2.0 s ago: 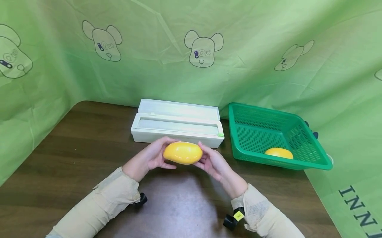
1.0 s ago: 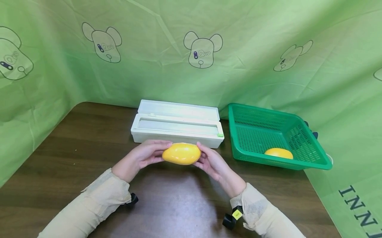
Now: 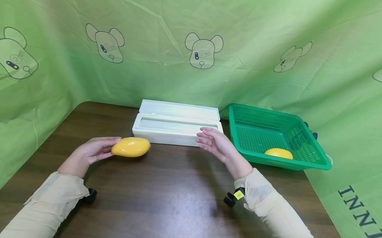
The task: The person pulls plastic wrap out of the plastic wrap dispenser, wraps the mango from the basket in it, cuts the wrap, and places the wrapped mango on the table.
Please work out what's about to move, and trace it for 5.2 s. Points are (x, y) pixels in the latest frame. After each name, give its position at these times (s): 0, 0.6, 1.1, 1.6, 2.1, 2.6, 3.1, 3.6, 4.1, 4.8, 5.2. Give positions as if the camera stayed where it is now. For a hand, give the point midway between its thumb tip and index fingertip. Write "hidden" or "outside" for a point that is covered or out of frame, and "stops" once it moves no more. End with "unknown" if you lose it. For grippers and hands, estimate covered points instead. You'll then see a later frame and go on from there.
yellow mango: (131, 147) (118, 145) stops
clear plastic wrap sheet: hidden hidden hidden hidden hidden hidden (178, 127) (178, 124) (177, 121) (177, 118) (177, 116)
left hand: (122, 141) (109, 137) (109, 136) unknown
right hand: (206, 131) (209, 124) (205, 125) (216, 133) (219, 132) (218, 133) (221, 134) (220, 129) (224, 124) (230, 116) (234, 112)

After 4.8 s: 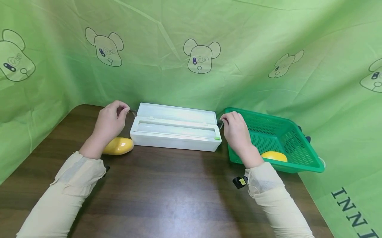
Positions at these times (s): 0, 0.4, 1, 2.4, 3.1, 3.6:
clear plastic wrap sheet: (175, 121) (176, 119) (175, 118) (174, 164) stops
left hand: (129, 108) (124, 105) (120, 104) (128, 186) stops
right hand: (227, 119) (231, 116) (238, 113) (219, 188) (218, 189) (228, 186)

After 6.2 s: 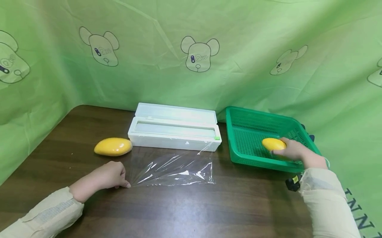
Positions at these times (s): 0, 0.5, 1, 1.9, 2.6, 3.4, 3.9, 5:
yellow mango: (275, 145) (267, 135) (224, 134) (165, 157) (165, 164) (165, 164) (165, 164) (168, 166)
left hand: (126, 187) (126, 187) (126, 187) (126, 187) (126, 186) (144, 170) (158, 164) (165, 163)
right hand: (280, 147) (271, 137) (226, 136) (168, 159) (167, 165) (170, 167) (170, 167) (213, 180)

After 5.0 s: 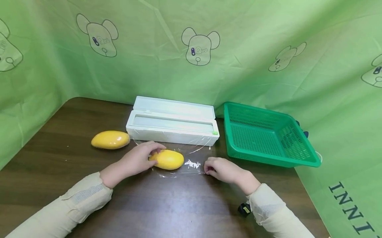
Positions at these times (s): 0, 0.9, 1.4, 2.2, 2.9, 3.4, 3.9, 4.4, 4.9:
yellow mango: (167, 159) (168, 159) (168, 158) (169, 154) (170, 148) (171, 148) (171, 146) (168, 143) (168, 142)
clear plastic wrap sheet: (176, 158) (172, 153) (171, 152) (171, 150) (172, 144) (173, 143) (173, 142) (170, 140) (168, 139)
left hand: (164, 157) (165, 157) (171, 158) (172, 156) (171, 143) (170, 143) (169, 139) (168, 137) unknown
right hand: (211, 174) (186, 150) (178, 162) (178, 155) (185, 146) (191, 148) (193, 143) (176, 143) (178, 144)

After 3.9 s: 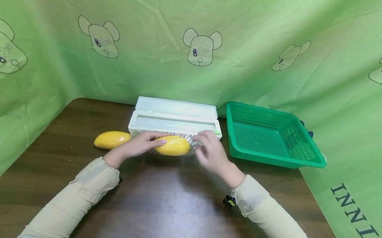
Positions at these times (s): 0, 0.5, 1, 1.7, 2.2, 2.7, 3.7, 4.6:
right hand: (195, 143) (178, 143) (180, 144) (181, 141) (184, 142) (184, 145) (184, 147) (183, 150)

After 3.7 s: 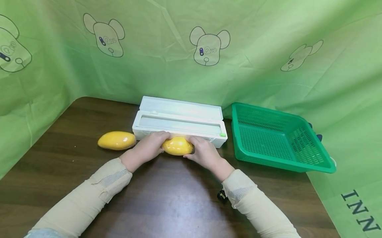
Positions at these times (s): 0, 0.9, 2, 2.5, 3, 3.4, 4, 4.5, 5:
left hand: (170, 146) (170, 149) (176, 155) (175, 150) (176, 147) (175, 146) (170, 142) stops
right hand: (188, 149) (188, 151) (188, 153) (188, 151) (191, 151) (190, 146) (193, 142) (193, 143) (193, 146)

